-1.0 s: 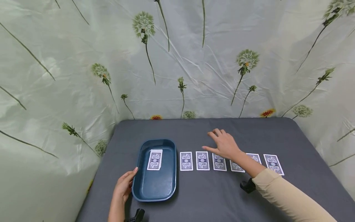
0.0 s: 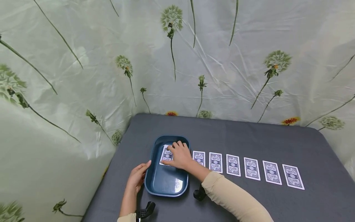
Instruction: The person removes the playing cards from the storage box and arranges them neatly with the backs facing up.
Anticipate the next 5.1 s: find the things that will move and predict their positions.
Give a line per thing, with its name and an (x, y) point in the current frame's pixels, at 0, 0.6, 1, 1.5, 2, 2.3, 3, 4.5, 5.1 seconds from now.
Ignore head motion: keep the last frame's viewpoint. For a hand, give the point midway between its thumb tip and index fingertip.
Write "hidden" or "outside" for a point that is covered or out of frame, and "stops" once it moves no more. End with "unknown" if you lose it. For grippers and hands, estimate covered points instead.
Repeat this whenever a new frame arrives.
blue-backed playing card: (167, 156) (167, 156) (166, 156) (167, 156) (167, 155) (168, 150) (219, 145) (241, 159) (220, 165)
right hand: (163, 156) (161, 156) (163, 158) (163, 157) (163, 156) (165, 150) (217, 147) (240, 160) (217, 166)

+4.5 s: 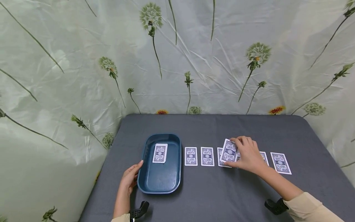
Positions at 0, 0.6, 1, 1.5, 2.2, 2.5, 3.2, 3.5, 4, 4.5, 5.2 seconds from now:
blue-backed playing card: (230, 152) (210, 159) (200, 169) (193, 185) stops
right hand: (227, 153) (206, 160) (195, 170) (190, 187) (189, 187) (188, 180) (160, 161) (150, 155) (151, 155) (155, 155) (155, 156)

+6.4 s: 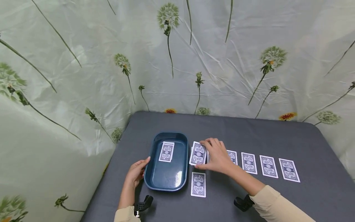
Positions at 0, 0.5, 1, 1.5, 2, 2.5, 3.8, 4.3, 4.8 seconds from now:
blue-backed playing card: (198, 154) (224, 162) (227, 166) (219, 182) (217, 185) (214, 187) stops
right hand: (196, 155) (222, 163) (225, 168) (216, 184) (215, 187) (209, 179) (161, 150) stops

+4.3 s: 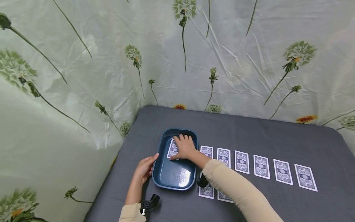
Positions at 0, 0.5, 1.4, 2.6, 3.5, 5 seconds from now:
blue-backed playing card: (174, 149) (173, 149) (215, 151) (256, 196) (246, 194) (246, 194)
right hand: (170, 149) (170, 151) (211, 152) (243, 194) (240, 187) (170, 146)

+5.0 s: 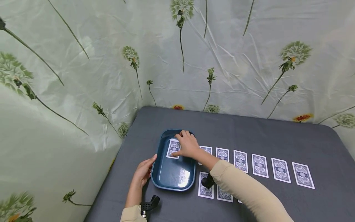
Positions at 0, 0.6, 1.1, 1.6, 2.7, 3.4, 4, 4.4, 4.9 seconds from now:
blue-backed playing card: (174, 149) (173, 148) (171, 151) (189, 149) (277, 172) (276, 197) (274, 194) stops
right hand: (171, 146) (170, 150) (168, 151) (186, 150) (269, 173) (264, 198) (263, 190) (242, 173) (199, 155)

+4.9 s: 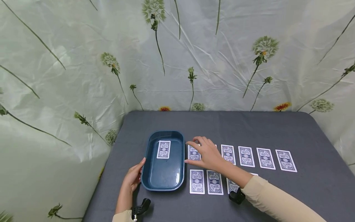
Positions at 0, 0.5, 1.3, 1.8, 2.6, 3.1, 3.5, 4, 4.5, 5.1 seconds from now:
blue-backed playing card: (164, 149) (164, 149) (164, 149) (162, 151) (159, 151) (197, 143) (234, 145) (264, 159) (276, 188) (278, 187)
right hand: (184, 153) (164, 149) (159, 152) (160, 154) (156, 152) (194, 145) (232, 146) (262, 161) (273, 190) (265, 174)

